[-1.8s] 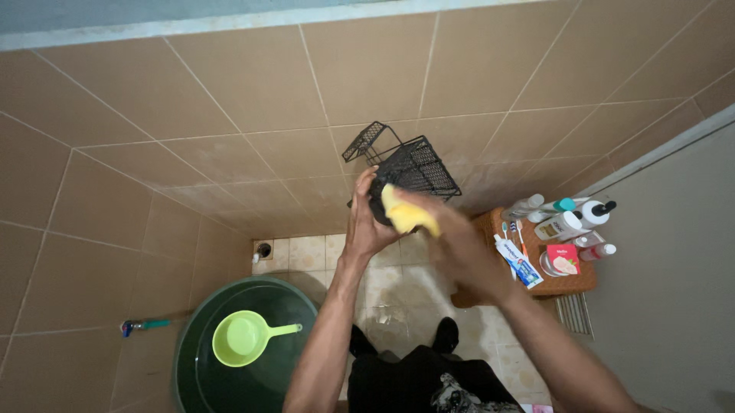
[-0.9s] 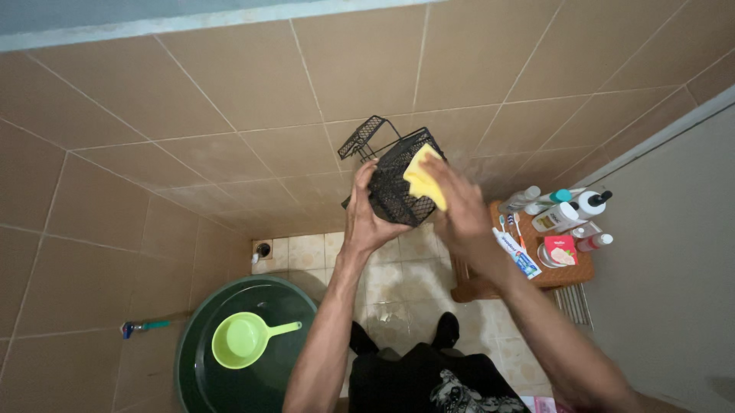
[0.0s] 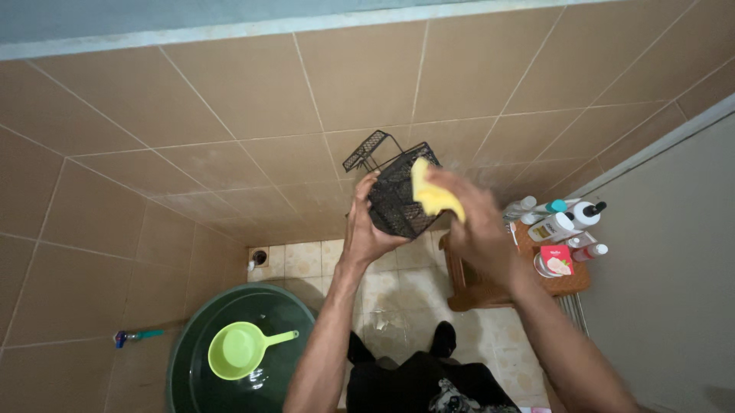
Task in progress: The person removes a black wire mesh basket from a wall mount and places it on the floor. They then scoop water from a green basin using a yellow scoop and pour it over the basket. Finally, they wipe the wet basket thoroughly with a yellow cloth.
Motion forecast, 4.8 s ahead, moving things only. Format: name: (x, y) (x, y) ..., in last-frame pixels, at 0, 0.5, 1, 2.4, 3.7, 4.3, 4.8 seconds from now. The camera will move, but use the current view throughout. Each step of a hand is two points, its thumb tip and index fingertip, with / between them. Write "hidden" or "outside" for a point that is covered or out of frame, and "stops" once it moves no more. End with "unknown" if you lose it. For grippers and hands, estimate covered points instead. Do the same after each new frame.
yellow cloth: (433, 192) (413, 205) (415, 232) (428, 193) (416, 219) (442, 196) (418, 213)
right hand: (458, 216)/(431, 176) (433, 219)/(409, 201) (446, 236)/(415, 228) (450, 225)/(432, 177) (432, 240)/(415, 207) (455, 214)/(445, 181) (444, 240)/(421, 201)

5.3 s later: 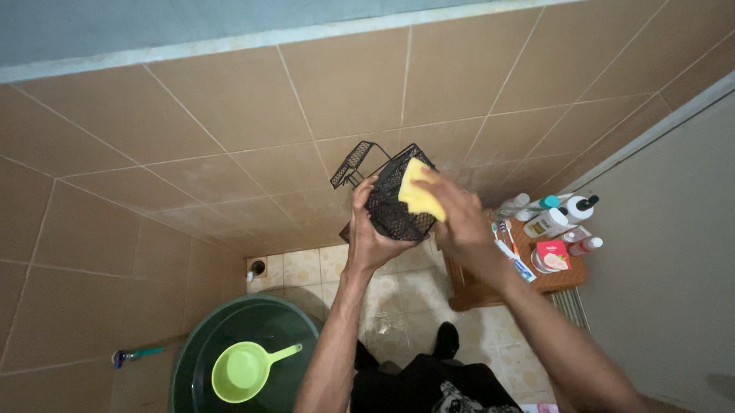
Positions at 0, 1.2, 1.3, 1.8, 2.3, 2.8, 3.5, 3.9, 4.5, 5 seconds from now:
black wire mesh basket: (393, 193) (393, 197) (393, 196) (398, 188) (397, 188) (396, 190) (402, 207) (400, 213) (403, 216) (408, 209)
yellow cloth: (419, 190) (424, 186) (433, 201) (412, 214) (413, 202) (422, 188) (410, 206) (416, 187) (418, 189) (434, 180)
left hand: (426, 233)/(373, 185) (423, 236)/(373, 185) (420, 235)/(372, 186) (423, 232)/(373, 182) (425, 231)/(373, 181) (425, 235)/(376, 174) (413, 252)/(376, 180) (417, 255)/(384, 179) (418, 261)/(389, 182) (418, 258)/(383, 180)
right hand: (447, 223)/(418, 184) (444, 209)/(425, 174) (449, 219)/(432, 189) (436, 238)/(411, 202) (438, 227)/(413, 194) (455, 213)/(421, 183) (451, 218)/(408, 215) (459, 204)/(420, 198) (458, 203)/(414, 200) (469, 188)/(428, 173)

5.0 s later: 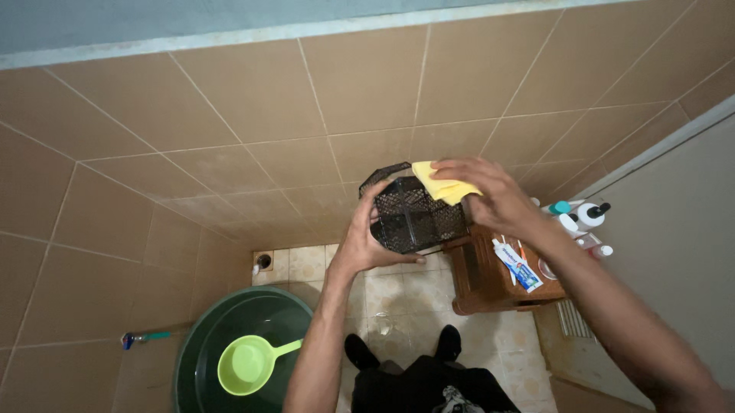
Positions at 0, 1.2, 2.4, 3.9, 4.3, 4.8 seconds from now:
black wire mesh basket: (415, 211) (414, 203) (409, 193) (410, 179) (399, 176) (408, 188)
yellow cloth: (443, 184) (439, 184) (471, 193) (450, 197) (473, 222) (444, 226)
left hand: (422, 260)/(392, 180) (422, 251)/(380, 179) (421, 240)/(373, 174) (434, 223)/(367, 172) (428, 223)/(354, 171) (436, 244)/(367, 182)
right hand: (477, 193)/(437, 176) (483, 197)/(443, 185) (498, 214)/(468, 179) (471, 229)/(449, 190) (481, 217)/(480, 199) (462, 210)/(445, 194)

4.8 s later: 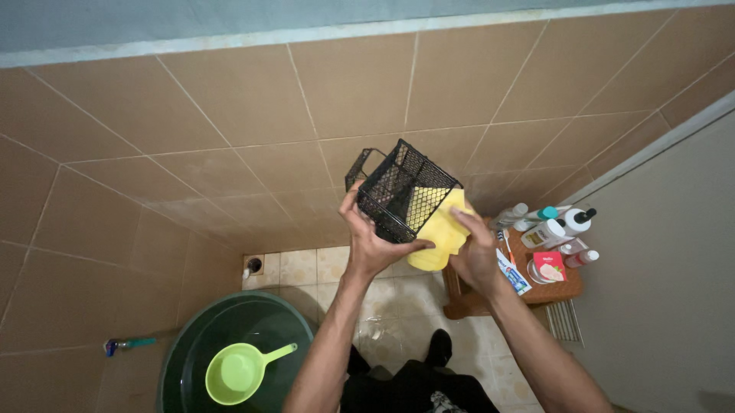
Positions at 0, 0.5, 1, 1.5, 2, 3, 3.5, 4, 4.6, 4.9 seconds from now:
black wire mesh basket: (402, 190) (419, 205) (403, 207) (423, 212) (405, 206) (414, 205) (415, 202) (413, 205) (397, 211) (400, 208)
yellow cloth: (439, 227) (459, 222) (474, 231) (439, 231) (468, 232) (444, 237) (436, 239) (452, 241) (466, 218) (448, 225)
left hand: (431, 245)/(361, 185) (399, 212)/(377, 202) (382, 205)/(367, 203) (403, 207)/(403, 193) (370, 201)/(384, 194) (383, 207)/(387, 192) (391, 209)/(391, 187) (383, 204)/(392, 190) (364, 202)/(359, 198) (367, 195)/(385, 196)
right hand: (456, 211)/(439, 195) (450, 213)/(453, 194) (474, 210)/(463, 203) (434, 221)/(425, 216) (467, 223)/(457, 212) (446, 230)/(432, 221) (433, 232)/(425, 223) (443, 232)/(432, 227) (481, 231)/(462, 207) (463, 249)/(440, 212)

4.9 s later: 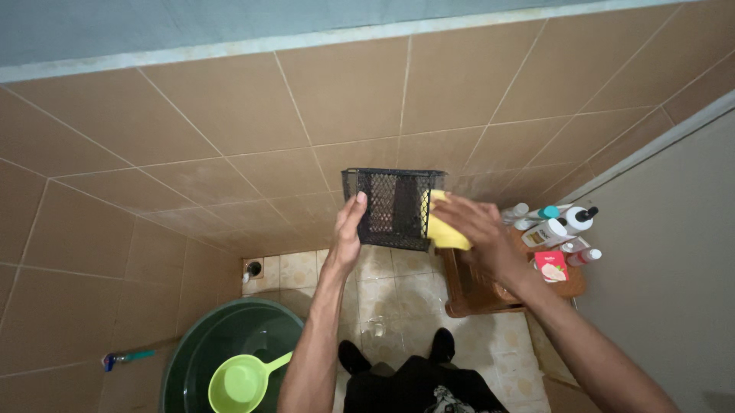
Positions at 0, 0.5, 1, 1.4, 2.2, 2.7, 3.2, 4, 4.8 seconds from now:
black wire mesh basket: (395, 208) (394, 209) (396, 209) (387, 191) (419, 196) (418, 207) (419, 207) (404, 200) (408, 195)
yellow cloth: (443, 223) (443, 237) (446, 232) (450, 226) (478, 181) (472, 184) (474, 178) (446, 206) (431, 229)
left hand: (360, 196)/(380, 196) (367, 199)/(373, 192) (368, 194)/(383, 195) (347, 180)/(371, 179) (380, 181)/(377, 191) (409, 227)/(373, 159) (416, 215)/(377, 172) (402, 196)/(361, 172) (399, 187)/(360, 172)
right hand: (459, 246)/(434, 211) (462, 259)/(434, 235) (460, 244)/(435, 224) (461, 235)/(437, 210) (461, 183)/(462, 173) (457, 188)/(457, 176) (459, 181)/(458, 170) (456, 219)/(442, 193) (440, 257)/(419, 228)

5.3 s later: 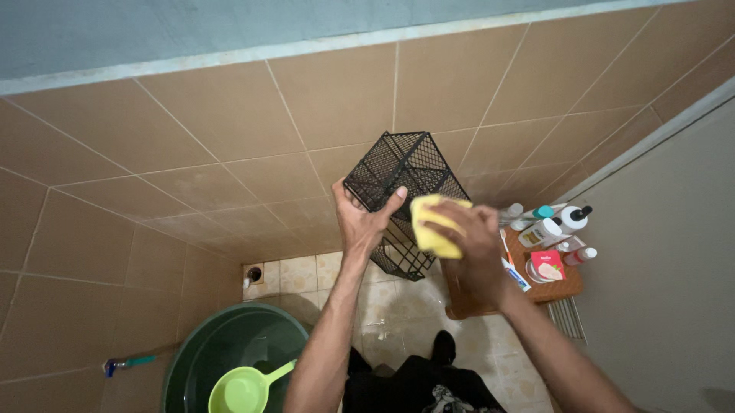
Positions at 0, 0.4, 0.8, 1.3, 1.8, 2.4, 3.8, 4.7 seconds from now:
black wire mesh basket: (408, 198) (406, 202) (406, 201) (405, 203) (407, 204) (405, 207) (406, 218) (401, 212)
right hand: (439, 243)/(423, 221) (441, 250)/(423, 222) (437, 240)/(428, 212) (440, 255)/(417, 227) (443, 256)/(417, 225) (435, 238)/(426, 211) (452, 222)/(429, 194) (442, 242)/(424, 204)

